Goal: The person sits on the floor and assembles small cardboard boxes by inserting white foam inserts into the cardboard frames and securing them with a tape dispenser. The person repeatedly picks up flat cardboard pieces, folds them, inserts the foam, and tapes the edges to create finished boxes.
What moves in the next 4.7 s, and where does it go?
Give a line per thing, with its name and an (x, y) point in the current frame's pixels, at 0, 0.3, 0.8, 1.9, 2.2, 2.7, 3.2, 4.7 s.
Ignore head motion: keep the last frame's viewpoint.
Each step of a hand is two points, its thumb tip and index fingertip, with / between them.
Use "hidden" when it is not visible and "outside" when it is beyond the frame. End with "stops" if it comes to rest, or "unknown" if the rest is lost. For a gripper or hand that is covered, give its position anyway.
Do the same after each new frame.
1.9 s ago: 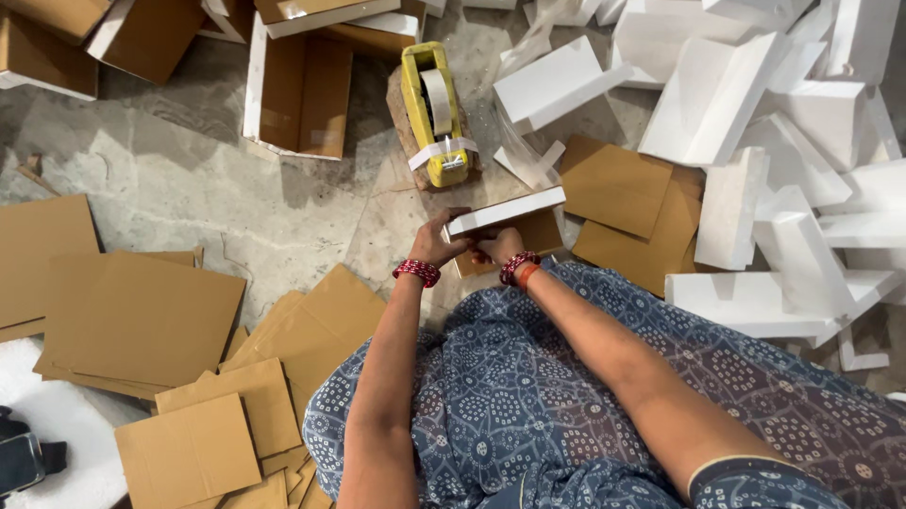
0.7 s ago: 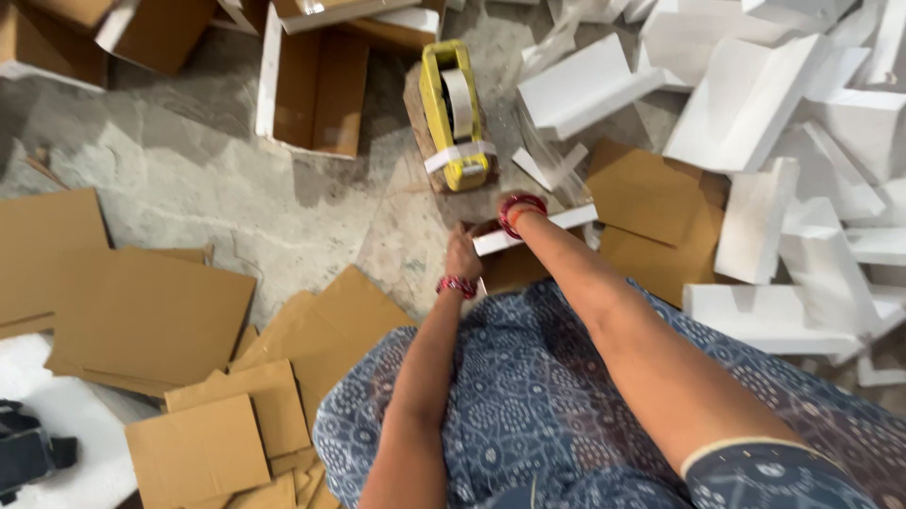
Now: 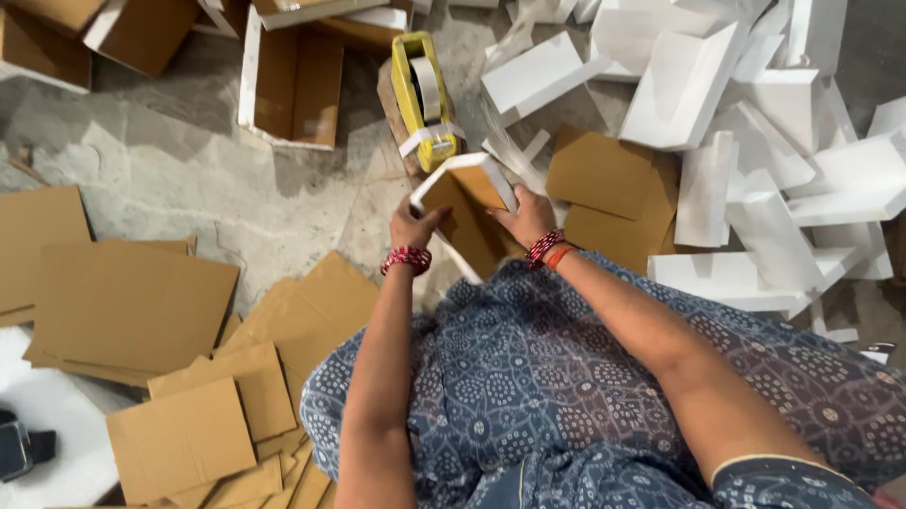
cardboard box with white foam insert: (467, 212) (423, 248) (420, 256) (428, 261) (425, 264) (419, 267) (458, 230) (493, 244)
left hand: (446, 214)/(426, 205) (435, 232)/(437, 212) (438, 239)/(450, 221) (442, 243)/(446, 226) (446, 242)/(441, 225) (437, 246)/(439, 218) (417, 226)/(415, 207) (441, 237)/(446, 234)
right hand: (487, 217)/(505, 204) (482, 242)/(497, 245) (443, 172)/(457, 175) (446, 198)/(444, 195) (445, 237)/(459, 231) (451, 227)/(458, 215) (465, 198)/(462, 173) (458, 207)/(462, 198)

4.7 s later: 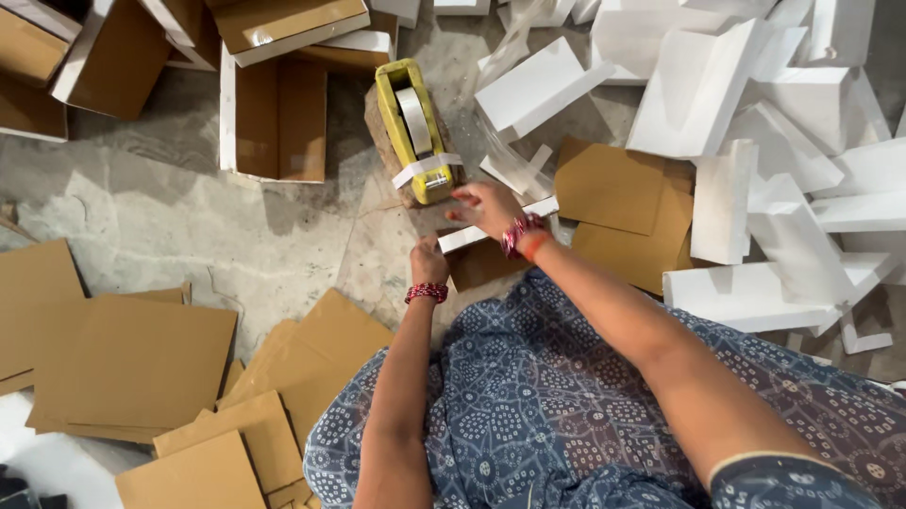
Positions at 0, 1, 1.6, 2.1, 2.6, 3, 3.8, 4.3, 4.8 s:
white L-shaped foam piece: (538, 88) (538, 88) (538, 88) (524, 91) (768, 223) (686, 205) (830, 439) stops
stack of flat brown cardboard sheets: (311, 353) (311, 353) (311, 353) (311, 353) (311, 353) (335, 370) outside outside outside
left hand: (439, 243)/(444, 239) (460, 247)/(451, 235) (378, 275)/(340, 231) (349, 277)/(336, 237) (331, 357)/(283, 306) (285, 382)/(251, 351) (96, 450)/(48, 411) (424, 504)/(383, 458) outside
right hand: (453, 214)/(457, 204) (491, 245)/(483, 211) (513, 82)/(479, 64) (542, 112)/(538, 109) (707, 237)/(715, 213) (699, 260)/(700, 230) (614, 283)/(594, 201) (558, 391)/(560, 308) (614, 450)/(653, 329)

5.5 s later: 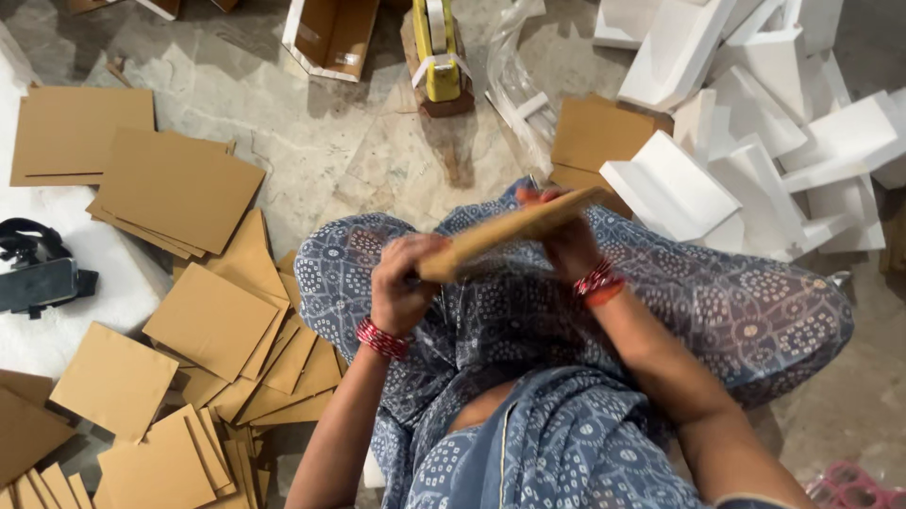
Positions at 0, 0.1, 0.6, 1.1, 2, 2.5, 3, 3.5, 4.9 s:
stack of flat brown cardboard sheets: (510, 230) (510, 262) (503, 291) (510, 294) (509, 283) (504, 233) (461, 215) (487, 219) (517, 233)
left hand: (448, 270)/(443, 246) (460, 290)/(459, 279) (479, 352)/(505, 313) (477, 318)/(503, 230) (459, 360)/(468, 344) (442, 301)/(415, 278) (423, 255)/(393, 226) (412, 232)/(439, 213) (416, 268)/(444, 266)
right hand: (535, 230)/(539, 196) (555, 226)/(549, 197) (545, 221)/(516, 205) (531, 226)/(504, 214) (539, 239)/(530, 229) (539, 217)/(531, 192) (509, 237)/(507, 195) (538, 228)/(529, 201) (558, 280)/(576, 236)

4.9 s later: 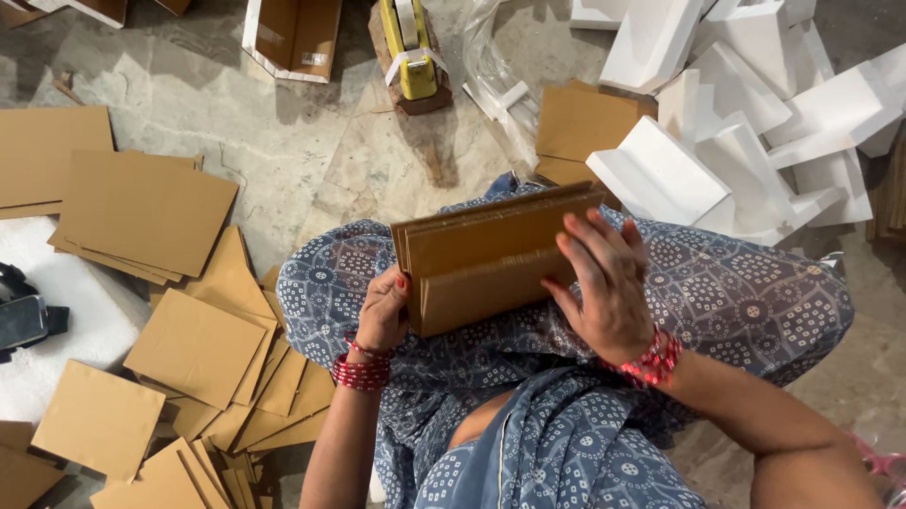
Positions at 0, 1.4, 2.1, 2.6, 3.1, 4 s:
stack of flat brown cardboard sheets: (495, 259) (495, 283) (503, 259) (486, 274) (572, 174) (529, 165)
left hand: (400, 278)/(429, 272) (398, 263)/(385, 229) (419, 283)/(435, 273) (383, 235)/(385, 219) (360, 230)/(362, 218) (388, 227)/(374, 202)
right hand: (546, 283)/(563, 240) (557, 316)/(564, 324) (541, 288)/(561, 274) (582, 324)/(576, 315) (753, 199)/(778, 200) (633, 161)/(620, 143)

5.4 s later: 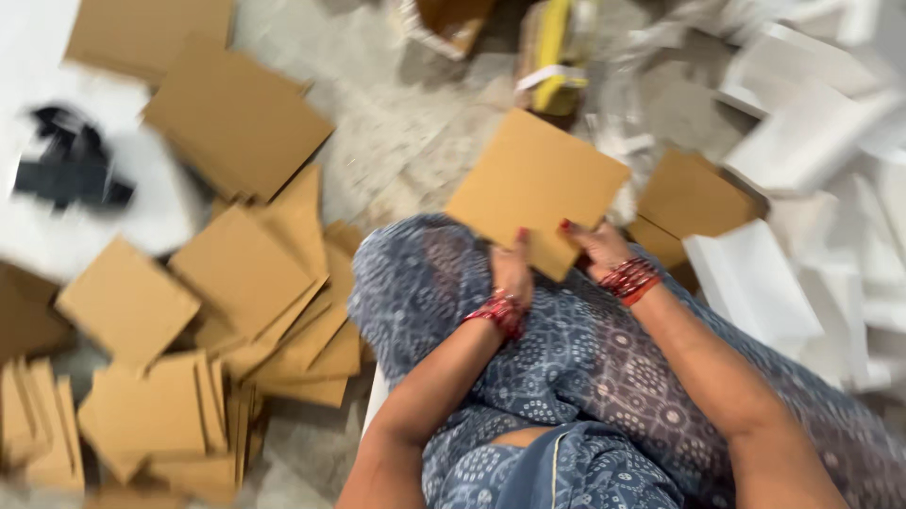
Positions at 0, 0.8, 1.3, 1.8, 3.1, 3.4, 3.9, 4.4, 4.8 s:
stack of flat brown cardboard sheets: (538, 191) (550, 164) stops
stack of flat brown cardboard sheets: (248, 271) (225, 248) (206, 220) (149, 245) (634, 408) (572, 387) (618, 395) (601, 461) (571, 414)
left hand: (523, 229)/(515, 224) (315, 250)/(281, 222) (209, 262)/(215, 247) (17, 295)/(16, 276) (506, 275)/(507, 237) (443, 290)/(466, 276) (538, 349)/(527, 285) (490, 416)/(435, 385) (486, 402)/(484, 372)
right hand: (573, 222)/(566, 211) (575, 221)/(574, 205) (576, 232)/(571, 214) (594, 239)/(586, 215) (664, 360)/(642, 314) (633, 358)/(653, 316) (633, 370)/(661, 311) (601, 388)/(647, 337) (598, 360)/(606, 313)

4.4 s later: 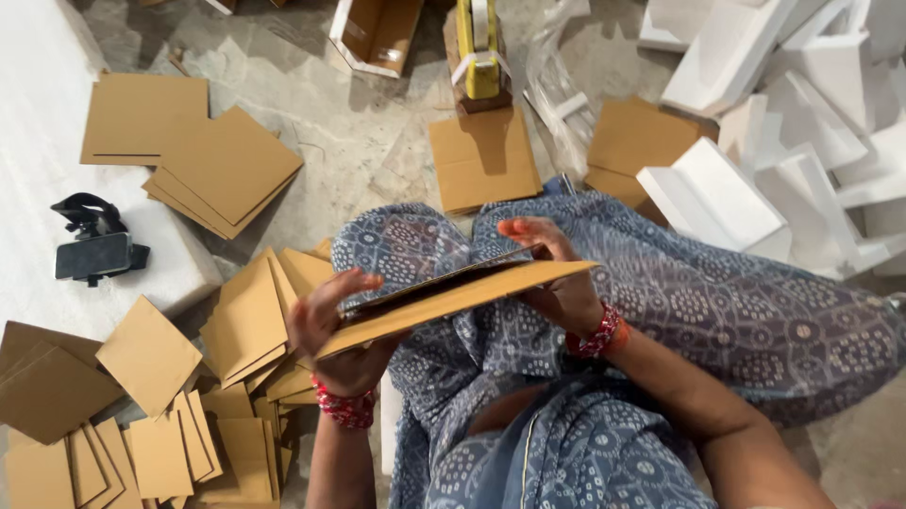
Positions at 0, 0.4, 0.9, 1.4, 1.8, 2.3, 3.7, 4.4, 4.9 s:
stack of flat brown cardboard sheets: (453, 300) (473, 302) (462, 313) (476, 264) (478, 274) (478, 277) (532, 197) (489, 166) (489, 166)
creased brown cardboard sheet: hidden hidden hidden hidden (481, 285) (477, 299) (330, 344) stops
left hand: (410, 329)/(317, 290) (425, 334)/(403, 301) (422, 320)/(429, 321) (376, 268)/(348, 230) (402, 270)/(389, 241) (498, 348)/(515, 268) (486, 190)/(466, 173) (451, 139)/(411, 111) (246, 227)/(207, 274)
right hand: (506, 283)/(517, 224) (518, 272)/(516, 235) (562, 225)/(525, 212) (550, 261)/(550, 219) (540, 303)/(535, 242) (553, 248)/(532, 245) (558, 183)/(557, 169) (528, 157)/(537, 135) (554, 175)/(548, 160)

